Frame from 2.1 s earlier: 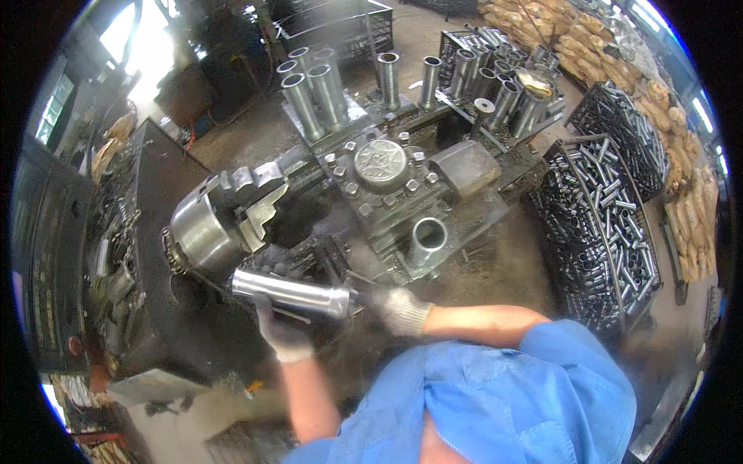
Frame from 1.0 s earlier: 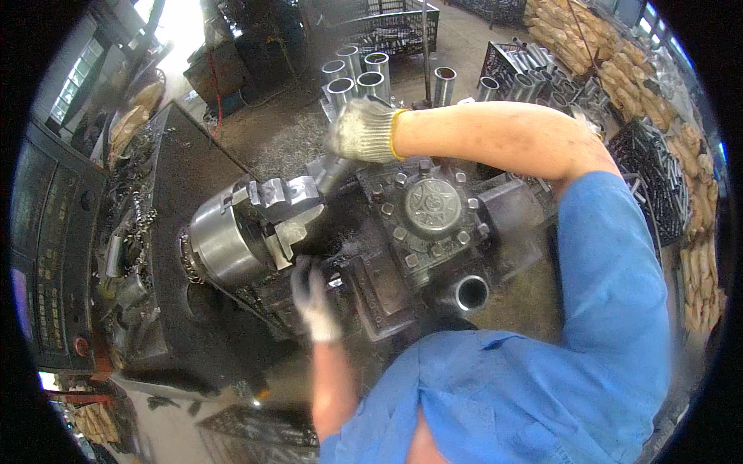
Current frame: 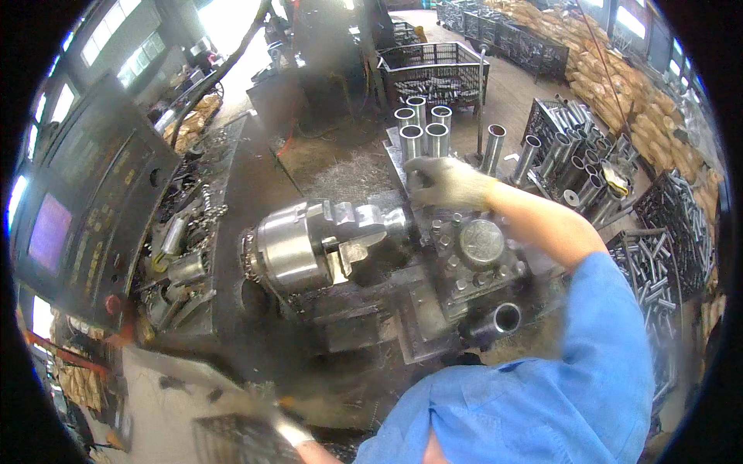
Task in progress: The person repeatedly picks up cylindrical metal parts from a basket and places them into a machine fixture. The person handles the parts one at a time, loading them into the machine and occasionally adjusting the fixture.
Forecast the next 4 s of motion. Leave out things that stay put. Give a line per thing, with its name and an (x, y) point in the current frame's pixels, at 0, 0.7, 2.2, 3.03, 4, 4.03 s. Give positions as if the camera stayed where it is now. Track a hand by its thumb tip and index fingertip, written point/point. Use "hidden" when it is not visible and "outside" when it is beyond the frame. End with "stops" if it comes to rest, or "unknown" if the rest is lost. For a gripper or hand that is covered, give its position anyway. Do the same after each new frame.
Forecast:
left hand: (273, 410)/(272, 405) (146, 266)/(118, 256) outside outside unknown
right hand: (418, 200)/(413, 175) (549, 285)/(547, 275) unknown

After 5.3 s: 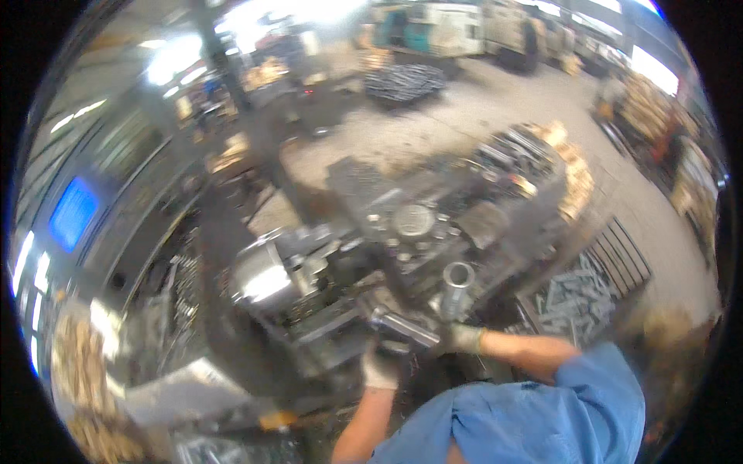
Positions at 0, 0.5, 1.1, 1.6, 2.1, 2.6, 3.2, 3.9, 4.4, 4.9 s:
shiny steel tube: (456, 290) (456, 290) (371, 363) (363, 308) (340, 221) (336, 242) (328, 247) (328, 247) hidden hidden
left hand: (377, 335)/(389, 327) (353, 350)/(368, 349) (340, 352)/(367, 341) (319, 326)/(342, 304) (322, 353)/(318, 345) (289, 449)/(292, 440) (279, 439)/(269, 443) (223, 268)/(199, 252) outside (649, 428)/(656, 424)
right hand: (431, 347)/(422, 334) (553, 274)/(556, 268) (412, 347)/(394, 330) (361, 332)/(357, 305) (356, 203)/(347, 202) (364, 249)/(347, 240) (344, 255)/(326, 241) (398, 365)/(383, 358) outside outside

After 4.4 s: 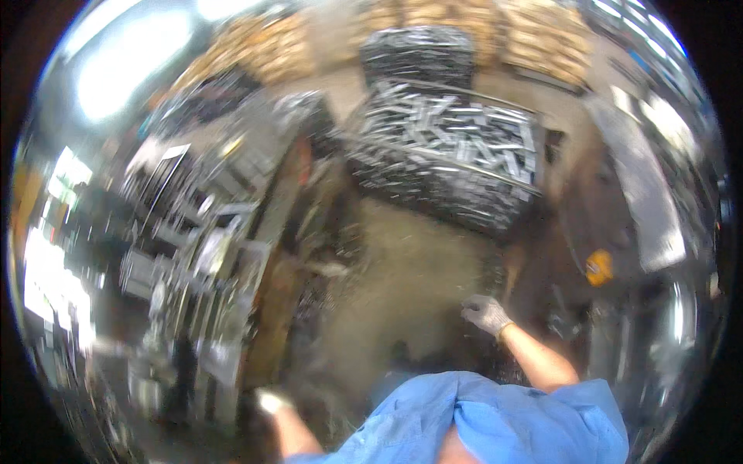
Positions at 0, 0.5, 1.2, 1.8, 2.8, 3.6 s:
shiny steel tube: hidden hidden hidden hidden (437, 127) (239, 286)
shiny steel tube: hidden hidden hidden hidden (427, 136) (245, 326)
left hand: (274, 387)/(268, 386) outside (322, 334)/(318, 333) (369, 233)/(370, 236) (386, 228)/(385, 237) (246, 309)/(238, 318)
right hand: (462, 316)/(464, 310) (359, 322)/(360, 316) (407, 247)/(411, 244) (459, 174)/(462, 170) (432, 141)/(431, 137) (254, 297)/(239, 294)

